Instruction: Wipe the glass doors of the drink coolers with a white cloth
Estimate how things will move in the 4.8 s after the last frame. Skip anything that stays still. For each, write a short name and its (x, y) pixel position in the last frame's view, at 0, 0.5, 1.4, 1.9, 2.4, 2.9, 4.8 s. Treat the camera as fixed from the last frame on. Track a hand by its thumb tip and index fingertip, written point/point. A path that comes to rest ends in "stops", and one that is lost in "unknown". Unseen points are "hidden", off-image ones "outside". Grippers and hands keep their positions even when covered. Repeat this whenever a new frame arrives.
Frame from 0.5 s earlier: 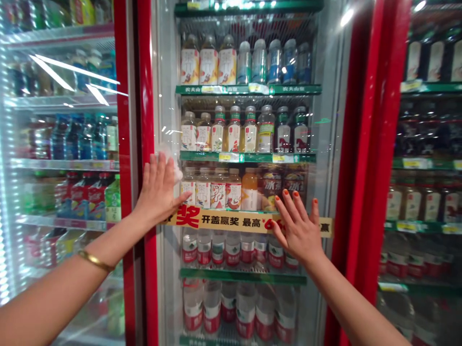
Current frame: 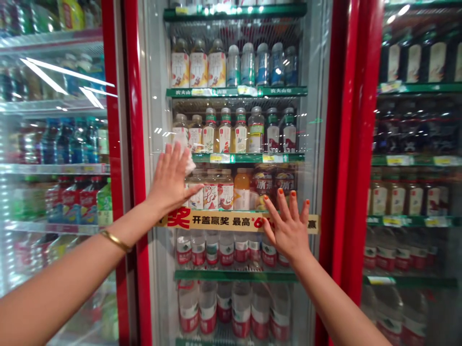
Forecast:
white cloth: (184, 162) (216, 173) (272, 203) (213, 250) (207, 272) (197, 257) (268, 232)
left hand: (206, 200)/(196, 162) (224, 212)/(224, 172) (258, 237)/(271, 195) (208, 272)/(205, 234) (214, 288)/(200, 254) (219, 282)/(200, 246) unknown
right hand: (262, 218)/(266, 196) (265, 217)/(284, 196) (285, 223)/(312, 204) (283, 225)/(289, 198) (280, 225)/(285, 201) (279, 226)/(283, 201) (237, 259)/(262, 230)

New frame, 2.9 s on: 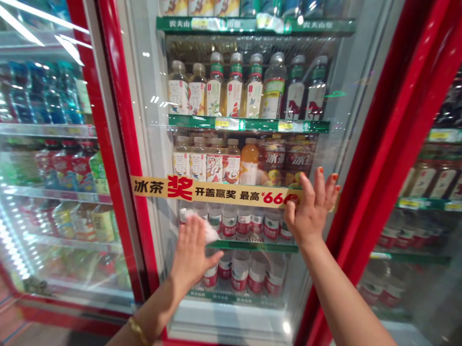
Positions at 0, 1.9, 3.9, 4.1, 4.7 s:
white cloth: (200, 227) (276, 206) (313, 179) (251, 176) (307, 182)
right hand: (289, 201)/(300, 173) (241, 231)/(272, 204) (274, 192)/(312, 170) (226, 195)/(255, 165) (276, 189)/(311, 167)

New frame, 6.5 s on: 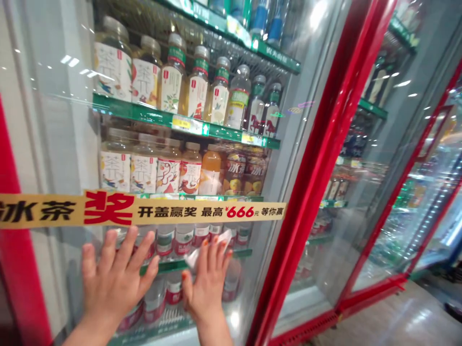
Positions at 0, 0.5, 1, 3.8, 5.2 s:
white cloth: (209, 250) (231, 255) (261, 243) (256, 275) (233, 222)
right hand: (204, 261)/(223, 238) (208, 265)/(232, 243) (232, 248)/(255, 233) (238, 275)/(263, 272) (203, 239)/(231, 215)

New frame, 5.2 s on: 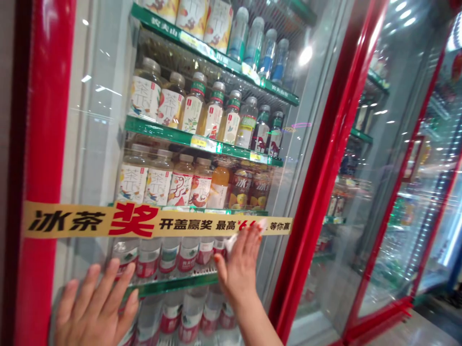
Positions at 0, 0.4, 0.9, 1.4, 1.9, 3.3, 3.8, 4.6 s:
white cloth: (242, 237) (265, 231) (177, 233) (262, 208) (84, 226) (235, 210) (229, 257) (292, 172)
right hand: (211, 255)/(241, 230) (243, 238)/(273, 225) (133, 283)/(171, 227) (235, 215)/(268, 200) (9, 301)/(62, 220) (206, 226)/(234, 201) (211, 272)/(231, 248) (264, 177)/(293, 160)

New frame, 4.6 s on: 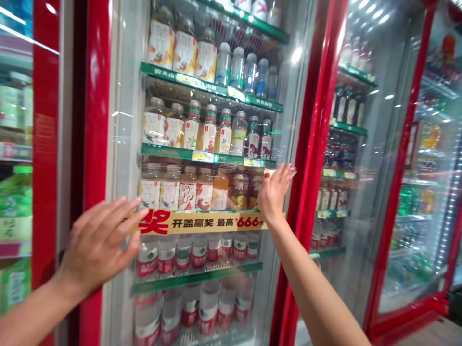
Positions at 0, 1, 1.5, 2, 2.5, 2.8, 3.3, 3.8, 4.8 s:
white cloth: (276, 173) (253, 134) (240, 152) (227, 169) (214, 187) (214, 217) (260, 255) (267, 240) hidden
left hand: (141, 232)/(146, 212) (160, 204)/(156, 177) (153, 205)/(117, 174) (158, 206)/(124, 175) (154, 203)/(143, 173) (155, 204)/(143, 173) (155, 205)/(144, 173) (155, 205)/(143, 173) (139, 206)/(144, 178)
right hand: (255, 180)/(276, 163) (235, 146)/(255, 126) (142, 159)/(130, 126) (152, 173)/(143, 144) (210, 214)/(208, 191) (216, 224)/(227, 202) (252, 257)/(272, 246) (252, 245)/(272, 232) (162, 255)/(167, 223)

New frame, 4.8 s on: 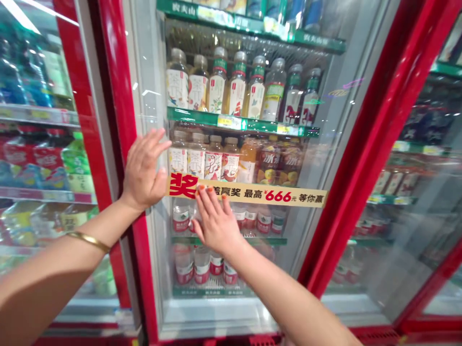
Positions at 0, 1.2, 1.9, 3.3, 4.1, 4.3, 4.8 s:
white cloth: hidden (226, 223) (268, 241) (238, 238) (286, 249) (278, 231) (257, 176)
left hand: (168, 169)/(170, 140) (190, 164)/(192, 136) (187, 166)/(187, 135) unknown
right hand: (192, 217)/(194, 189) (223, 229)/(241, 213) (248, 241)/(273, 233) (228, 248)/(244, 230) (272, 245)/(298, 239) (272, 264)/(299, 267) (227, 190)/(218, 167)

